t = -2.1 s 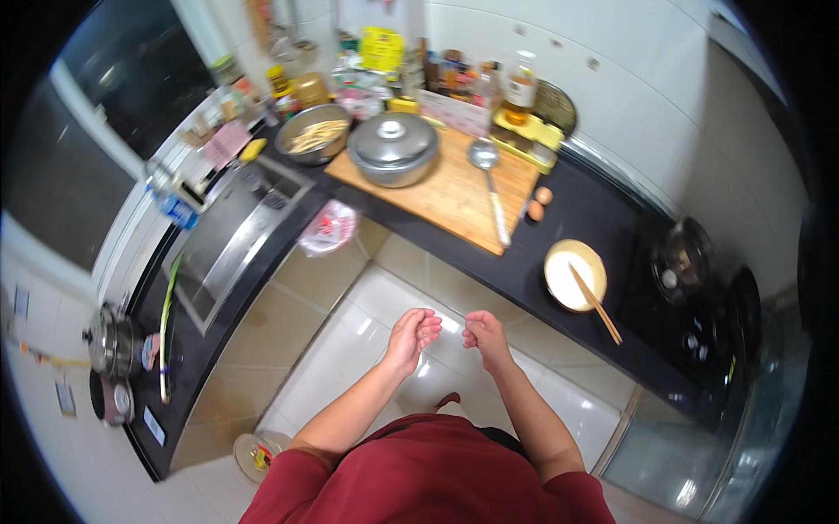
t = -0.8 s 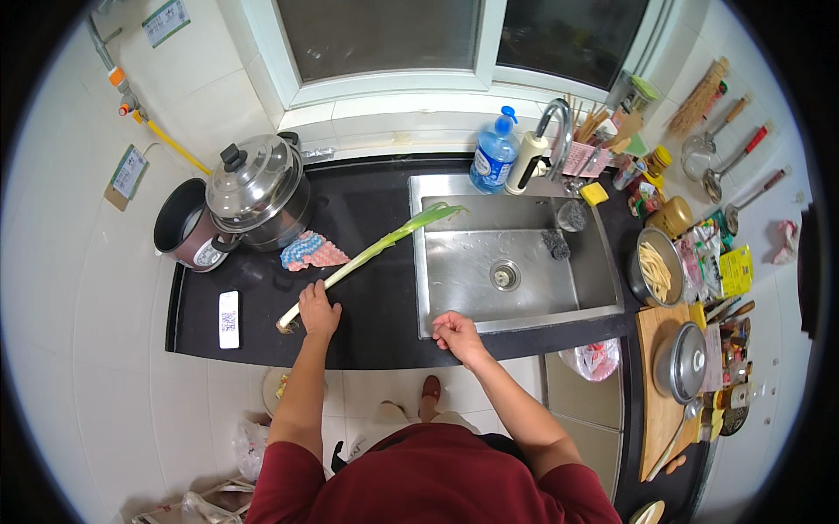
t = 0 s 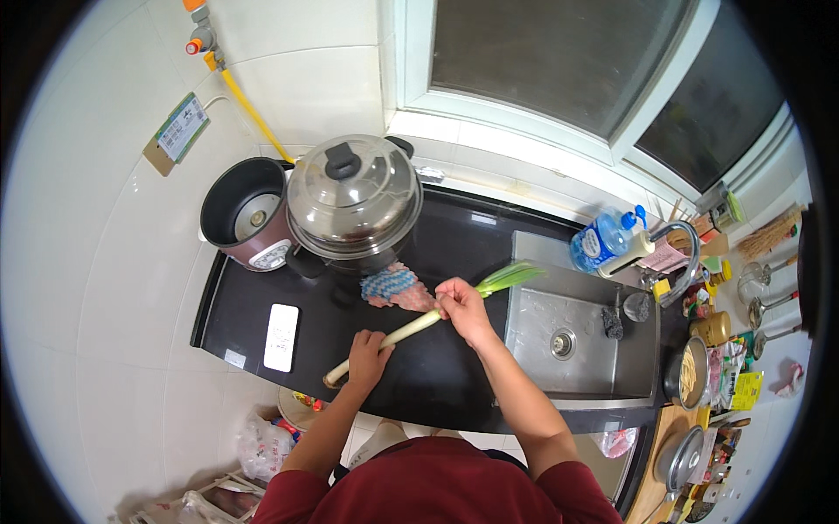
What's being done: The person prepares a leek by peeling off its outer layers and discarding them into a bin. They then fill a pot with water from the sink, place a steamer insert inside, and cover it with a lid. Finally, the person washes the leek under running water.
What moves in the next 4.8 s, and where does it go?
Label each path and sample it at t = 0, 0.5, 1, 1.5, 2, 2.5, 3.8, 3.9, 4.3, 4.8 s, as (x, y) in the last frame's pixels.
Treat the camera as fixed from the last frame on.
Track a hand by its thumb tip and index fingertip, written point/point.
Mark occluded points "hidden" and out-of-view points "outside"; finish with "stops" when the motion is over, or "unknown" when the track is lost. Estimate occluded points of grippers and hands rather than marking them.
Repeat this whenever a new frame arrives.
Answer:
long green and white leek: (427, 318) (413, 289) stops
domed steel pot lid with black knob: (350, 186) (344, 186) (345, 181) (454, 275) (465, 326) (458, 335) stops
steel pot with black handles: (362, 236) (362, 236) (362, 236) (356, 205) (355, 207) (354, 207) (556, 264) (560, 269) (592, 309) (588, 336)
left hand: (390, 347)/(384, 340) (387, 332)/(375, 319) (323, 281)/(326, 280) (306, 254)/(314, 253) (313, 259)/(317, 254) (316, 270)/(323, 253) (516, 370)/(504, 326) (522, 373)/(510, 330) (561, 403)/(554, 369) (553, 414)/(554, 384)
right hand: (439, 295)/(437, 294) (351, 183)/(364, 158) (331, 160)/(339, 146) (475, 255)/(485, 238) (474, 322)/(484, 307) (441, 277)/(467, 263) (590, 313)/(579, 302) (594, 316)/(583, 305) (622, 348)/(613, 335) (610, 374)/(602, 364)

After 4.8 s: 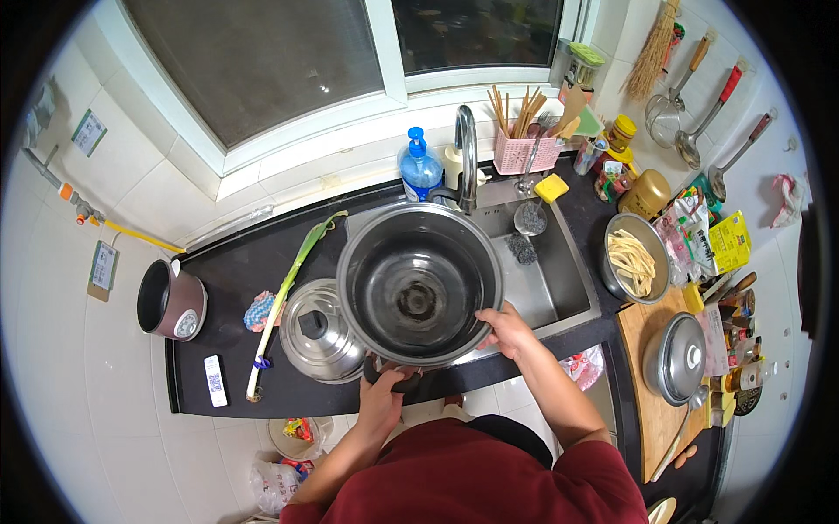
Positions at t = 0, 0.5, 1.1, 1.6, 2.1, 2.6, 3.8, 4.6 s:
steel pot with black handles: (419, 284) (442, 286) (444, 302) stops
left hand: (400, 377)/(392, 346) (410, 345)/(410, 325) (407, 348)/(409, 338) (403, 349)/(402, 347) (404, 354)/(399, 352) (326, 365)/(321, 355) (236, 389)/(221, 381) (160, 326)/(174, 325)
right hand: (478, 312)/(472, 304) (490, 298)/(502, 300) (477, 193)/(477, 184) (491, 220)/(483, 202) (460, 327)/(457, 318) (346, 343)/(337, 313) (253, 364)/(247, 341) (236, 362)/(237, 344)

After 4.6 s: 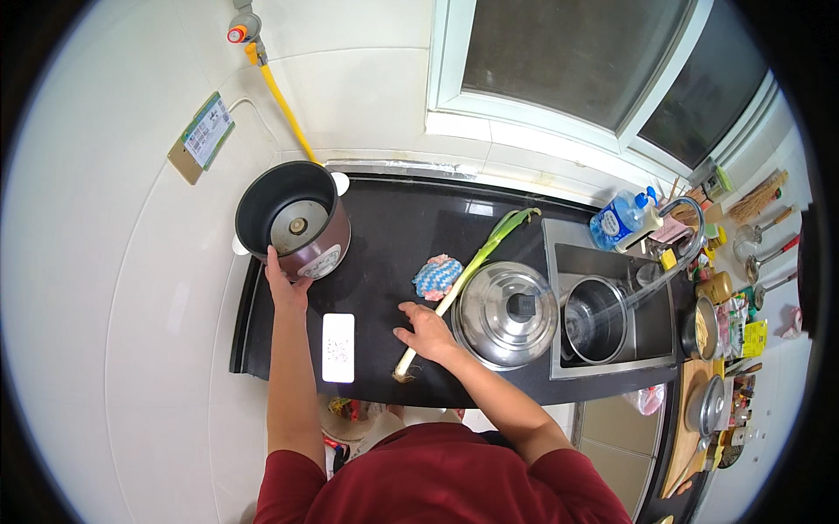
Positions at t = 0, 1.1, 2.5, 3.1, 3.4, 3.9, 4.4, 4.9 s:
long green and white leek: (459, 284) (459, 284) (461, 268) (449, 263) (442, 254) (447, 262) (366, 413) (340, 490)
blue and pink dishcloth: (438, 276) (442, 274) (361, 252) stops
maroon rice cooker: (292, 220) (298, 199) stops
left hand: (273, 250)/(278, 253) (428, 299)/(435, 271) (449, 291)/(441, 274) (417, 301)/(412, 285) (416, 291)/(411, 285) (414, 315)/(412, 314) (368, 458)/(371, 455) (360, 520)/(360, 518)
right hand: (400, 331)/(405, 308) (417, 337)/(424, 326) (440, 348)/(450, 329) (485, 380)/(494, 365) (492, 387)/(500, 374) (470, 394)/(477, 378) (456, 447)/(452, 431) (361, 473)/(357, 459)

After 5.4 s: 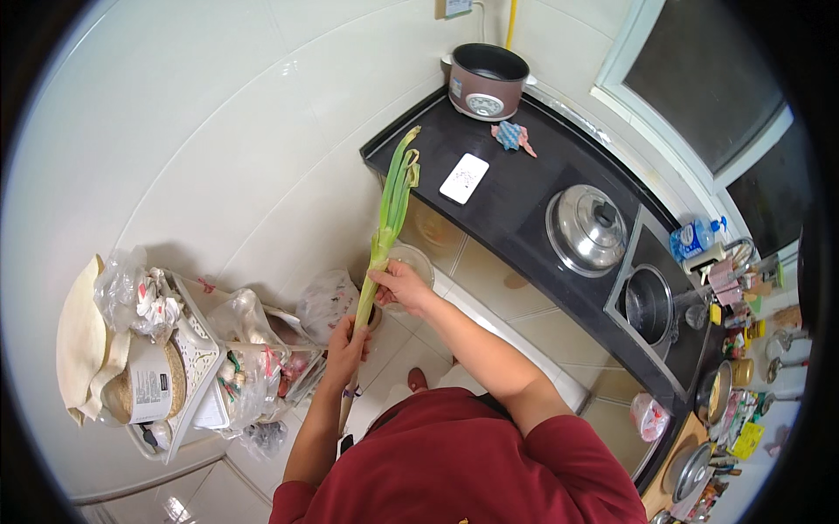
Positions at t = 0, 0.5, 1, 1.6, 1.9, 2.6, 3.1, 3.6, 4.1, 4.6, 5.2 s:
long green and white leek: (370, 288) (359, 277) (340, 270) (357, 285) (350, 280) (350, 274) (335, 290) (353, 310) (363, 304) (375, 309) (392, 316)
pale strip of leek skin: hidden hidden (365, 315) (370, 320) (372, 322) (372, 312) (436, 247) (412, 266) hidden hidden hidden
left hand: (365, 328)/(366, 324) (359, 313)/(361, 310) (349, 303)/(345, 295) (357, 311)/(354, 302) (358, 308)/(356, 297) (355, 301)/(349, 289) (339, 326)/(335, 316) (356, 344)/(347, 333) (358, 346)/(359, 340) (371, 329)/(375, 327) (384, 337)/(387, 335)
right hand: (372, 269)/(371, 275) (374, 253)/(372, 254) (377, 308)/(372, 301) (380, 319)/(377, 326) (390, 323)/(390, 327) (385, 300)/(386, 302) (452, 254)/(457, 255) (421, 276)/(427, 270) (392, 233)/(390, 237) (414, 230)/(410, 235) (439, 277)/(432, 266)

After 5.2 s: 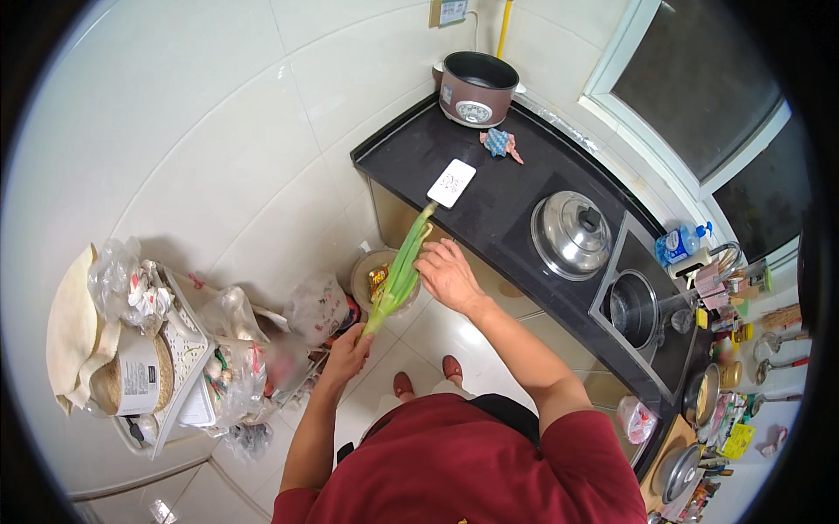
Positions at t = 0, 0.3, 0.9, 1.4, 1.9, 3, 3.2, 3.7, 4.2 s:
long green and white leek: (378, 314) (385, 319) (386, 313) (374, 317) (371, 322) (375, 319) (373, 319) (349, 325) (348, 325)
left hand: (370, 335)/(373, 334) (378, 339)/(379, 338) (383, 334)/(379, 331) (371, 342)/(371, 340) (365, 348)/(364, 348) (378, 338)/(366, 342) (376, 338)/(365, 342) (350, 347)/(344, 349) (348, 349)/(339, 346)
right hand: (424, 276)/(418, 265) (434, 286)/(426, 279) (430, 252)/(431, 255) (410, 246)/(399, 235) (410, 262)/(397, 257) (391, 274)/(394, 269) (390, 274)/(393, 269) (404, 229)/(397, 220) (397, 246)/(392, 246)

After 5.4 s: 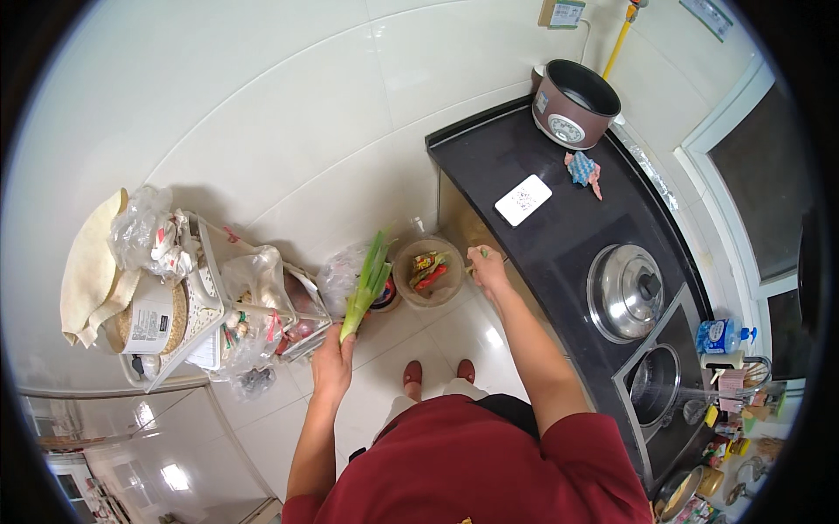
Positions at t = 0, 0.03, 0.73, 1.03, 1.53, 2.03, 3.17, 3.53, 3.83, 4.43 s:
long green and white leek: (353, 317) (354, 316) (371, 307) (388, 299) (398, 286) (403, 285) (386, 302) (439, 292) (516, 336) (606, 413)
left hand: (350, 337)/(344, 331) (352, 336)/(346, 330) (368, 328)/(359, 307) (383, 320)/(376, 297) (397, 303)/(390, 283) (399, 303)/(392, 283) (383, 294)/(395, 301) (427, 298)/(432, 307) (460, 345)/(459, 351) (553, 403)/(554, 401)
right hand: (470, 253)/(471, 258) (468, 256)/(471, 260) (424, 267)/(426, 262) (404, 277)/(403, 276) (425, 268)/(421, 267) (421, 271)/(420, 283) (433, 261)/(432, 262) (471, 258)/(463, 264) (565, 330)/(552, 326) (596, 409)/(595, 403)

